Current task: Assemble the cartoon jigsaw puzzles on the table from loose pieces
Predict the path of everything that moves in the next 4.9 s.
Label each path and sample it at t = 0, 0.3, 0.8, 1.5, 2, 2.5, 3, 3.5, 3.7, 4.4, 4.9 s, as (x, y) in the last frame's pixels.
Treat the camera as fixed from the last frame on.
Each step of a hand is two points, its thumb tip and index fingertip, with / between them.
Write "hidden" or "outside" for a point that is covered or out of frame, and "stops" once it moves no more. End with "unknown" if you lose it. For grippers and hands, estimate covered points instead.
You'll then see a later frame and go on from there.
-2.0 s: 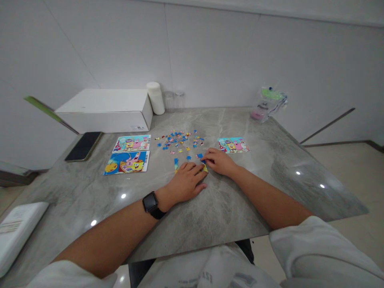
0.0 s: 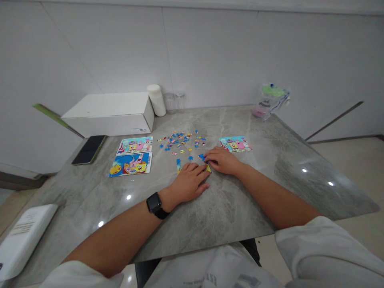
right hand: (209, 163)/(204, 164) (208, 162)/(203, 161) (209, 161)/(202, 160) (208, 161)/(202, 161) (207, 162)/(202, 161) (207, 162)/(202, 161) (207, 162)/(202, 161) (214, 167)/(209, 168) (214, 175)/(209, 175) stops

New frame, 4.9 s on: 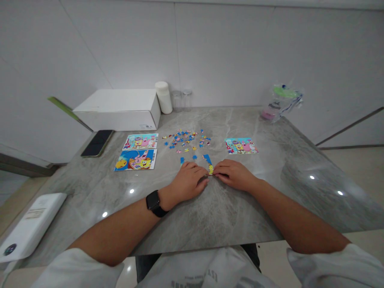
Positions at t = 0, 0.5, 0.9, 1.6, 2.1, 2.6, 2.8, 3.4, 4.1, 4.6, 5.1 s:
left hand: (208, 181)/(209, 177) (194, 160)/(199, 155) (182, 161)/(184, 159) (177, 141)/(180, 138) (176, 144)/(179, 141) (177, 145)/(180, 141) (176, 144)/(180, 141) (176, 144)/(179, 141) (176, 144)/(179, 142) (173, 143)/(177, 137) (174, 144)/(177, 135)
right hand: (216, 175)/(212, 176) (217, 173)/(212, 174) (218, 168)/(214, 170) (214, 134)/(211, 133) (217, 142)/(217, 140) (206, 144)/(201, 144) (206, 141)/(201, 140) (215, 137)/(210, 138) (211, 143)/(208, 143) (209, 141)/(206, 140) (200, 141)/(195, 136)

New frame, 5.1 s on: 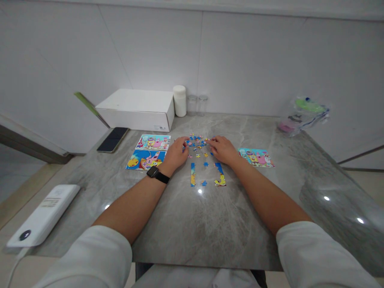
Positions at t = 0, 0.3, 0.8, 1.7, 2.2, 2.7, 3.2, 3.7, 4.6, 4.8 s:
blue jigsaw piece: hidden hidden hidden (205, 148) (201, 147) (203, 151) (208, 159) (209, 162) (208, 161) (211, 158)
left hand: (186, 148)/(190, 140) (188, 148)/(192, 141) (190, 149)/(194, 142) (198, 152)/(200, 149) (197, 147)/(197, 149) (202, 153)/(201, 156) (204, 163)/(207, 164) stops
right hand: (212, 148)/(207, 142) (213, 147)/(208, 143) (208, 148)/(206, 145) (206, 149)/(206, 149) (201, 149)/(204, 149) (203, 154)/(203, 152) (212, 164)/(210, 165) (211, 163)/(211, 165) (211, 161)/(210, 163) (214, 158)/(212, 159)

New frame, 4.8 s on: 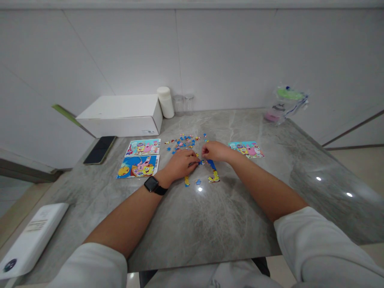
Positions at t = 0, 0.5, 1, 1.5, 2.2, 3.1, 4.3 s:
left hand: (198, 164)/(201, 163) (201, 169)/(203, 167) (201, 170)/(204, 168) (201, 170)/(205, 167) (200, 167)/(202, 168) (182, 145)/(185, 142) (166, 139)/(167, 133)
right hand: (205, 156)/(204, 157) (210, 163)/(207, 161) (209, 163)/(207, 162) (208, 162)/(206, 161) (212, 160)/(210, 161) (204, 161)/(204, 160) (207, 144)/(206, 144)

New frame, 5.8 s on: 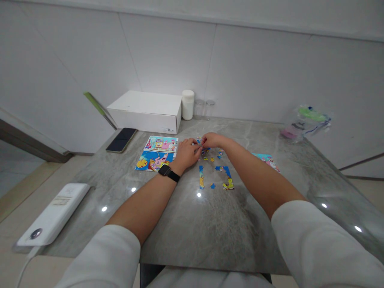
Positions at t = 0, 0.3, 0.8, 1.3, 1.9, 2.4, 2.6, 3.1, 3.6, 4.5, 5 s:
blue jigsaw piece: (202, 143) (209, 147) (211, 153) (208, 156) (209, 161) (211, 169) (211, 169) (212, 168) stops
left hand: (201, 149)/(201, 150) (201, 147)/(201, 148) (207, 152)/(206, 154) (207, 156)/(206, 159) (207, 157)/(206, 160) (204, 151)/(204, 153) (205, 152)/(204, 154) (211, 170)/(211, 167) stops
right hand: (203, 148)/(203, 148) (208, 149)/(209, 148) (216, 156)/(212, 153) (213, 162)/(208, 157) (213, 164)/(208, 161) (215, 170)/(209, 166) (220, 160)/(215, 159) (222, 162)/(220, 163) (220, 169)/(218, 166) stops

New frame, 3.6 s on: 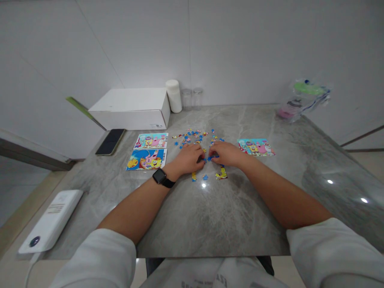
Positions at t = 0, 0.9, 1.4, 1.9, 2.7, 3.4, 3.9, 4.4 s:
left hand: (204, 162)/(203, 160) (205, 161)/(204, 158) (205, 162)/(204, 159) (205, 161)/(206, 159) (204, 158)/(207, 159) (171, 127)/(171, 126) (186, 139)/(182, 135) unknown
right hand: (213, 159)/(211, 157) (213, 159)/(210, 157) (213, 159)/(211, 157) (213, 159)/(210, 157) (213, 153)/(210, 154) (223, 139)/(216, 137) stops

